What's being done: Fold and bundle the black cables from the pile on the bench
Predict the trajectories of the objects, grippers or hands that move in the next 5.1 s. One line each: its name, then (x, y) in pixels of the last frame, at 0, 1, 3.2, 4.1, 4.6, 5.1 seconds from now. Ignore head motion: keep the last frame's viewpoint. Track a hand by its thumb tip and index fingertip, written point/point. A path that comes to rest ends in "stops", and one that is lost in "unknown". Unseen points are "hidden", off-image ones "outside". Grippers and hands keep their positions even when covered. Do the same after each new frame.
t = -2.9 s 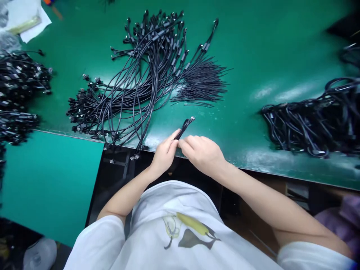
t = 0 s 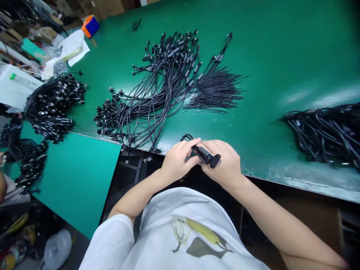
black cable: (201, 152) outside hidden hidden hidden hidden
black cable: hidden hidden (130, 136) (169, 114) (180, 148) (189, 144)
left hand: (202, 155)/(201, 142) (155, 131)/(149, 133) (130, 152)/(147, 154) (124, 131)/(134, 122) (174, 154)/(179, 164) (174, 145)/(175, 162)
right hand: (202, 150)/(197, 148) outside unknown

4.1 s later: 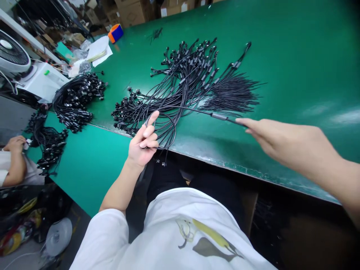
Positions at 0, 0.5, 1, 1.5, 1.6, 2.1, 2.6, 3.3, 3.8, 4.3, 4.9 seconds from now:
black cable: (188, 110) (198, 140) (205, 139) (207, 142) (208, 144) (208, 151) (216, 153) (223, 158) (222, 150) (231, 139) (198, 125)
left hand: (146, 122)/(155, 115) (192, 144)/(194, 155) (191, 138)/(189, 155) (203, 148)/(196, 164) (203, 149)/(195, 166) (205, 153)/(197, 170) (210, 157)/(200, 173) (223, 158)/(222, 172) (227, 154)/(221, 164) (228, 148)/(220, 159) (204, 129)/(199, 139)
right hand: (251, 134)/(235, 124) (207, 141)/(206, 137) (208, 142)/(201, 144) (216, 138)/(200, 138) (216, 139)/(202, 136) (220, 143)/(205, 139) (225, 147)/(209, 138) (236, 134)/(219, 154) (218, 131)/(217, 146) (215, 133)/(225, 143) (239, 107)/(242, 110)

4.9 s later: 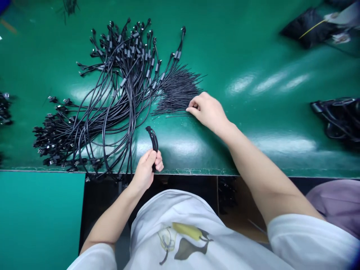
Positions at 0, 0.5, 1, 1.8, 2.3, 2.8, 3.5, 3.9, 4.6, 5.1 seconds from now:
black cable: (154, 144) (161, 150) (167, 155) (171, 179) (165, 184) (171, 182) (163, 172) (163, 169) (175, 162) (247, 127)
black twist tie: hidden (201, 103) (165, 163) (167, 173) (168, 180) (173, 181) hidden hidden hidden hidden
left hand: (159, 150)/(159, 159) (166, 155)/(170, 156) (166, 163)/(166, 149) (172, 183)/(177, 185) (164, 184)/(171, 184) (169, 199)/(172, 206) (175, 185)/(167, 165) (167, 176)/(161, 160) (176, 171)/(173, 158) (133, 163)/(118, 148)
right hand: (188, 108)/(191, 109) (203, 112)/(202, 111) (169, 173)/(168, 170) (176, 178)/(181, 180) (169, 171)/(177, 177) (171, 174)/(180, 181) (168, 180)/(181, 186) (171, 170)/(167, 159) (183, 165)/(175, 155) (252, 132)/(249, 127)

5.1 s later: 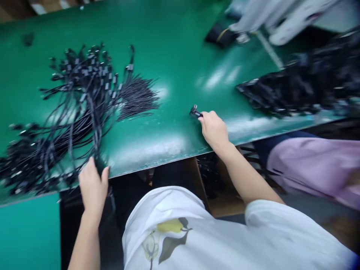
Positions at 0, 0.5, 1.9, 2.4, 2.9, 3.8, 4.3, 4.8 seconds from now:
black cable: (198, 115) (233, 100) hidden hidden hidden hidden hidden hidden
black cable: hidden hidden outside (65, 121) (110, 226) (97, 145) (117, 175) (123, 163)
left hand: (108, 167)/(92, 155) (86, 164)/(75, 153) (8, 199)/(35, 192) (70, 203)/(77, 203) (58, 212)/(78, 198) (50, 187)/(61, 171) (115, 185)/(128, 183) (114, 178)/(127, 183)
right hand: (201, 118)/(201, 115) (221, 99)/(230, 86) unknown

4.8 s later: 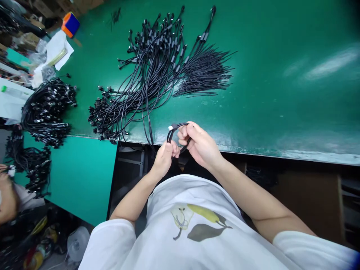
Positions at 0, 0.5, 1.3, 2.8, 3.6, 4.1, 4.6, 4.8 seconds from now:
black cable: (177, 130) (188, 138) (195, 137) (174, 118) (187, 127) (185, 151) (181, 147) (173, 139)
black twist tie: hidden hidden hidden (211, 90) (182, 134) (178, 138) (175, 141) (173, 143)
left hand: (167, 140)/(173, 151) (184, 146)/(185, 147) (197, 140)/(196, 150) (178, 120)/(177, 131) (183, 137)/(190, 131) (191, 158)/(186, 161) (186, 160)/(184, 159) (169, 138)/(177, 145)
right hand: (188, 122)/(186, 133) (204, 110)/(188, 123) (207, 101)/(194, 119) (215, 84)/(220, 85) (188, 143)/(184, 143) (189, 161)/(189, 156) (184, 153)/(191, 156) (175, 144)/(181, 150)

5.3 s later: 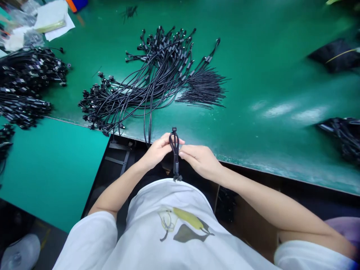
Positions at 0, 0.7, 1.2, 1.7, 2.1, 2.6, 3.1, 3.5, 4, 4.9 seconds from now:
black cable: (175, 154) (175, 140) (183, 138) (189, 142) (197, 141) (193, 140) (184, 139) (198, 139) (335, 135) hidden
black twist tie: (176, 153) (179, 147) (181, 144) (186, 144) (195, 143) (190, 141) (183, 138) hidden hidden hidden
left hand: (178, 146)/(183, 150) (174, 137)/(186, 147) (185, 151)/(186, 138) (176, 137)/(180, 146) (188, 157)/(176, 151) (178, 143)/(174, 139) (173, 137)/(168, 137) (181, 134)/(180, 128) (146, 151)/(149, 157) (109, 156)/(112, 154)
right hand: (179, 152)/(181, 159) (186, 144)/(193, 155) (183, 142)/(187, 152) (191, 129)/(196, 130) (203, 125)/(206, 126) (201, 139)/(206, 130) (214, 144)/(209, 143) (206, 145)/(200, 139) (319, 139)/(314, 134) (143, 96)/(142, 95)

